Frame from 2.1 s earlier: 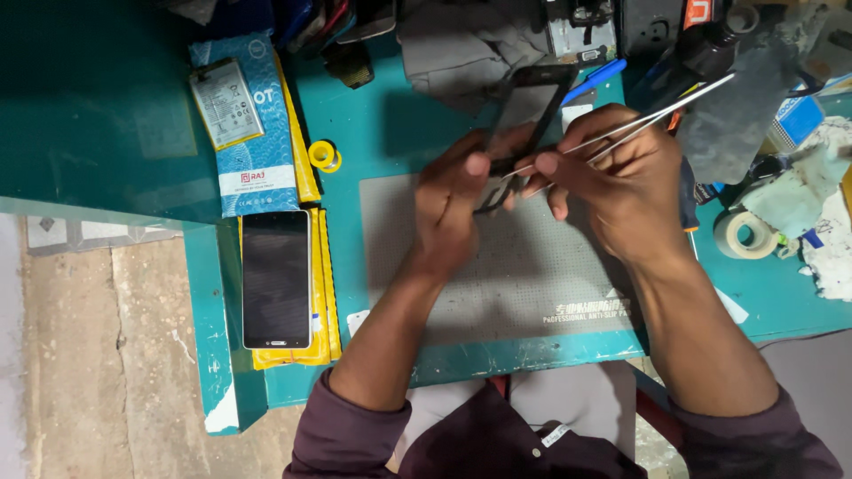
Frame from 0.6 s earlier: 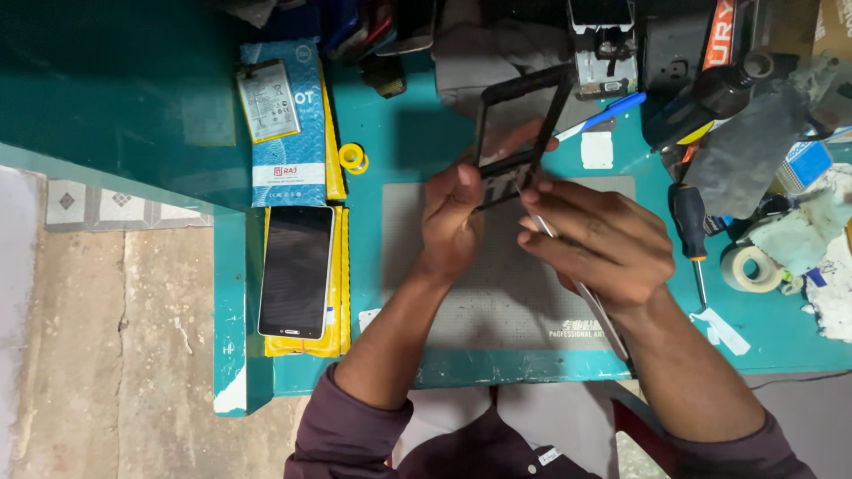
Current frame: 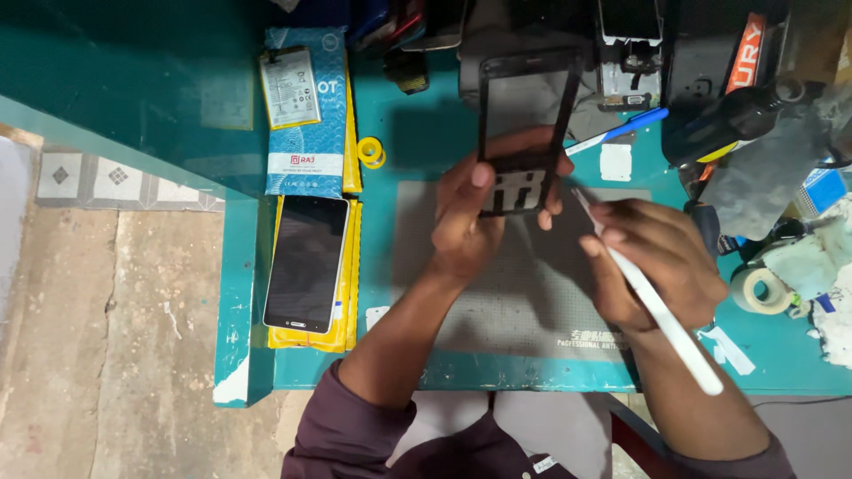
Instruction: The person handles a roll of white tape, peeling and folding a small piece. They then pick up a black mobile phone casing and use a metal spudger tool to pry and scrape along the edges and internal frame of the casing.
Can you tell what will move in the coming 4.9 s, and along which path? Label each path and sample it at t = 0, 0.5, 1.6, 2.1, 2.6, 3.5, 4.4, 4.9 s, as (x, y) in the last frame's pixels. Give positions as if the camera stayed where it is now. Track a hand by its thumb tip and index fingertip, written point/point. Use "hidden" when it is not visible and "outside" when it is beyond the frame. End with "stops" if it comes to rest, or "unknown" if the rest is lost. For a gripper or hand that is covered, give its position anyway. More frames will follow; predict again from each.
black phone front casing: (524, 133) (525, 133) (523, 127) (520, 125) (523, 124) (477, 282) (493, 290) (505, 294)
metal tweezers (prying tool): (646, 290) (694, 244) (679, 242) (680, 241) (678, 236) (613, 326) (591, 399) (598, 394)
left hand: (482, 168)/(543, 139) (515, 172)/(544, 141) (522, 171)/(555, 139) (521, 166)/(553, 131) (515, 165)/(548, 121) (446, 305)/(501, 267) (467, 315)/(512, 278) (476, 319)/(518, 282)
right hand: (587, 227)/(618, 230) (628, 212)/(654, 197) (609, 198)/(623, 192) (610, 196)/(623, 193) (605, 191)/(619, 187) (553, 324)/(568, 303) (520, 367)/(545, 358) (524, 359)/(557, 353)

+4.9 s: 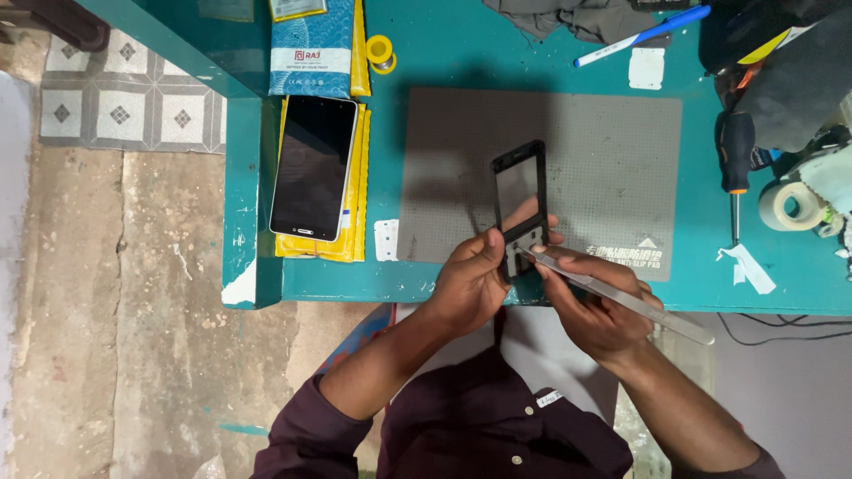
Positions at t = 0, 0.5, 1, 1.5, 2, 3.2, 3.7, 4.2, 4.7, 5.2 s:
black phone front casing: (520, 210) (534, 211) (547, 224) (557, 228) (554, 237) (543, 235) (542, 215) (541, 211) (546, 214) (566, 223)
metal tweezers (prying tool): (618, 295) (602, 315) (641, 264) (639, 215) (637, 216) (585, 213) (646, 267) (631, 291) (634, 292) (656, 269)
left hand: (492, 230)/(534, 203) (497, 231)/(541, 217) (517, 244)/(556, 243) (525, 245)/(558, 266) (532, 251)/(564, 264) (510, 237)/(541, 262) (501, 223)/(545, 207) (502, 219)/(552, 209) (510, 225)/(553, 210) (531, 250)/(562, 228)
right hand: (541, 272)/(575, 256) (536, 275)/(571, 267) (562, 264)/(587, 260) (568, 253)/(579, 241) (562, 259)/(573, 254) (548, 265)/(548, 261) (567, 264)/(570, 249) (561, 260)/(585, 251) (561, 262)/(586, 254) (572, 260)/(590, 250)

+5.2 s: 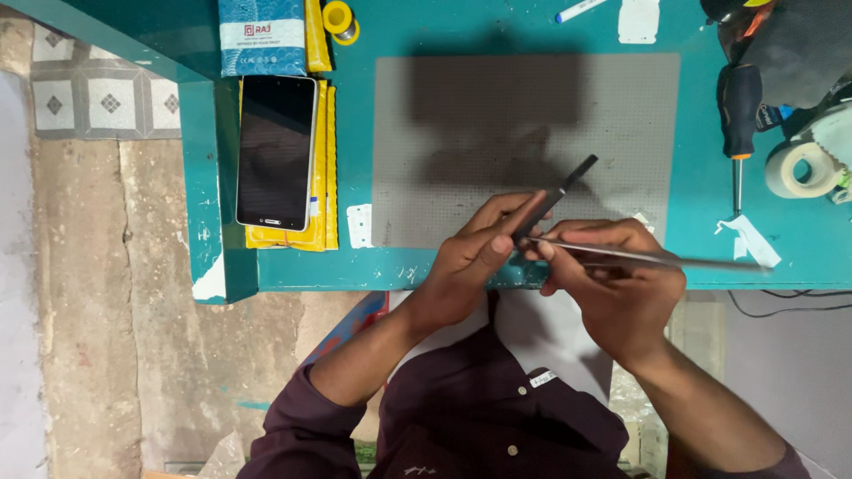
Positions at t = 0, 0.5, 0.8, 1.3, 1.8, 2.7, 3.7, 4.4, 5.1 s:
black phone front casing: (543, 206) (566, 225) (570, 228) (556, 215) (542, 215) (543, 217) (535, 217) (536, 216) (483, 184)
metal tweezers (prying tool): (646, 255) (641, 220) (636, 209) (617, 222) (616, 227) (575, 342) (523, 358) (598, 320) (604, 313)
left hand: (502, 239)/(542, 210) (520, 252)/(551, 220) (529, 260)/(554, 222) (509, 240)/(550, 235) (504, 225)/(541, 217) (482, 226)/(540, 221) (476, 224)/(536, 213) (474, 233)/(537, 216) (434, 193)/(504, 177)
right hand: (552, 247)/(571, 235) (555, 245)/(563, 245) (557, 250)/(550, 250) (546, 250)/(542, 244) (544, 254)/(540, 246) (515, 295)/(517, 277) (495, 292)/(502, 275) (508, 285)/(519, 263) (520, 284)/(523, 258)

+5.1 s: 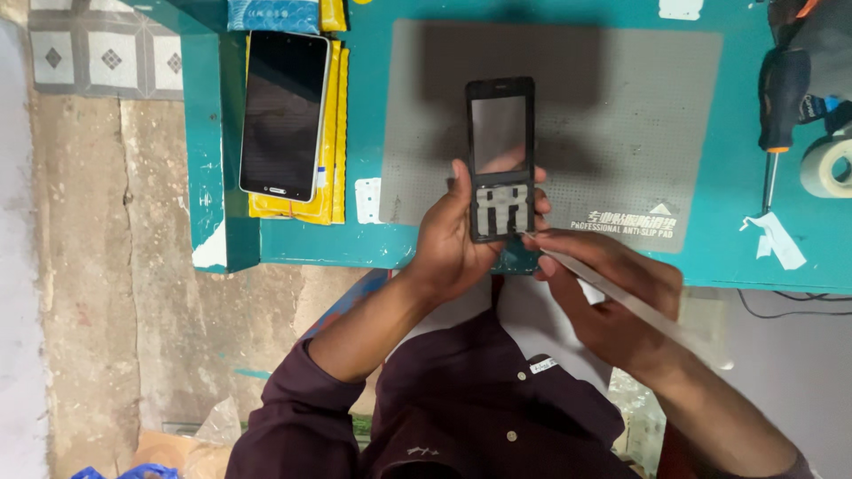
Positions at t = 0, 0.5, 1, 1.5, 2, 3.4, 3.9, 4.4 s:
black phone front casing: (502, 160) (497, 155) (491, 153) (502, 154) (511, 163) (475, 170) stops
metal tweezers (prying tool): (626, 299) (569, 320) (562, 321) (568, 317) (577, 322) (561, 354) (548, 359) (575, 358)
left hand: (451, 166)/(524, 154) (447, 167)/(524, 139) (444, 167)/(520, 136) (455, 171)/(527, 148) (469, 189)/(543, 163) (453, 202)/(511, 148) (450, 205)/(505, 147) (448, 217)/(510, 146)
right hand: (537, 266)/(543, 238) (515, 280)/(513, 258) (511, 276)/(510, 255) (515, 276)/(514, 254) (517, 275)/(514, 256) (521, 293)/(518, 272) (516, 298)/(514, 276) (522, 303)/(516, 275)

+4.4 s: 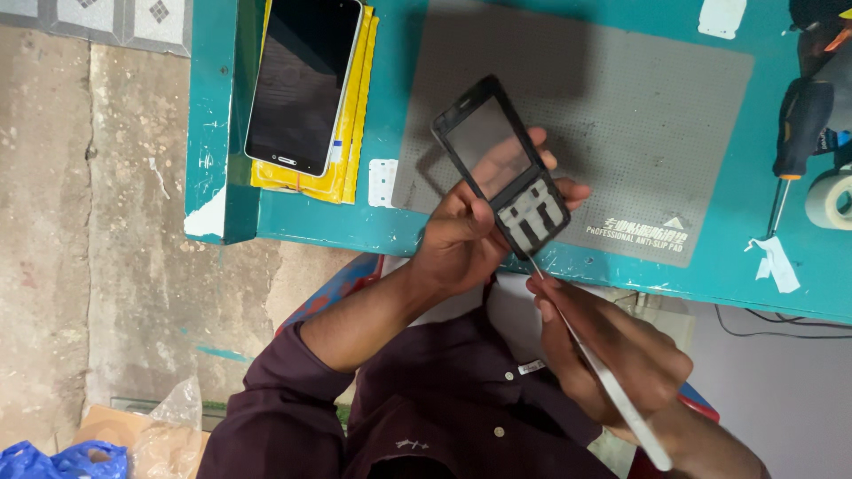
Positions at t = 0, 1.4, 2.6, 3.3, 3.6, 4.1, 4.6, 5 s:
metal tweezers (prying tool): (596, 363) (577, 363) (575, 355) (556, 352) (578, 346) (573, 343) (584, 338) (593, 329)
left hand: (478, 208)/(539, 142) (478, 203)/(528, 141) (479, 203)/(529, 146) (472, 198)/(524, 144) (468, 197)/(525, 137) (467, 192)/(531, 143) (472, 182)/(548, 153) (468, 182)/(548, 141)
right hand: (542, 303)/(542, 275) (540, 297)/(547, 276) (536, 294)/(539, 274) (528, 294)/(536, 259) (535, 290)/(542, 265) (532, 290)/(537, 275) (534, 289)/(535, 275) (538, 287)/(538, 268)

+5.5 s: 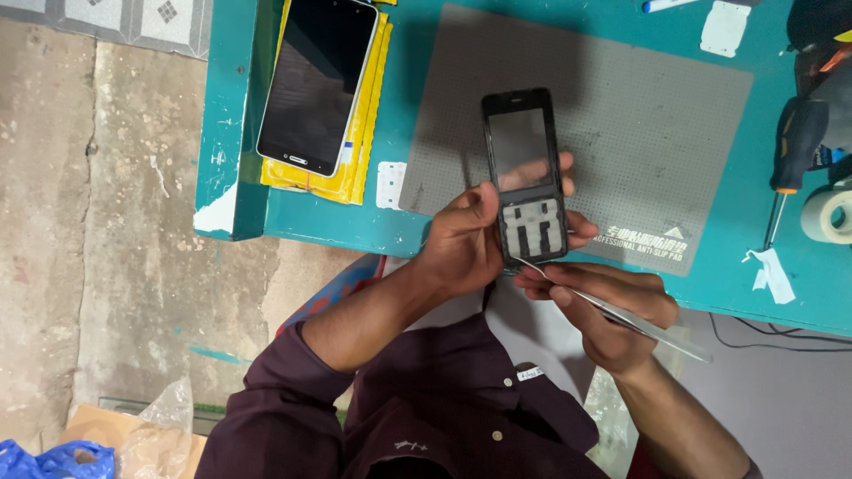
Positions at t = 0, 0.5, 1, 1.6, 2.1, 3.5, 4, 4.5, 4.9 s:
black phone front casing: (524, 176) (516, 169) (496, 153) (513, 164) (520, 171) (559, 206) (558, 207) (545, 192) (543, 171)
metal tweezers (prying tool): (608, 309) (597, 337) (629, 365) (658, 316) (669, 322) (702, 311) (700, 259) (705, 245) (708, 276)
left hand: (480, 185)/(563, 166) (477, 187)/(555, 161) (464, 174)/(532, 143) (470, 177)/(552, 153) (488, 195)/(554, 158) (547, 230)/(590, 191) (547, 230)/(586, 189) (523, 212)/(555, 191) (521, 194)/(554, 168)
right hand: (557, 285)/(550, 265) (543, 292)/(545, 274) (558, 312)/(561, 295) (593, 263)/(599, 251) (610, 266)/(615, 257) (639, 243)/(637, 228) (641, 227)/(627, 211) (646, 224)/(629, 210) (645, 232)/(636, 213)

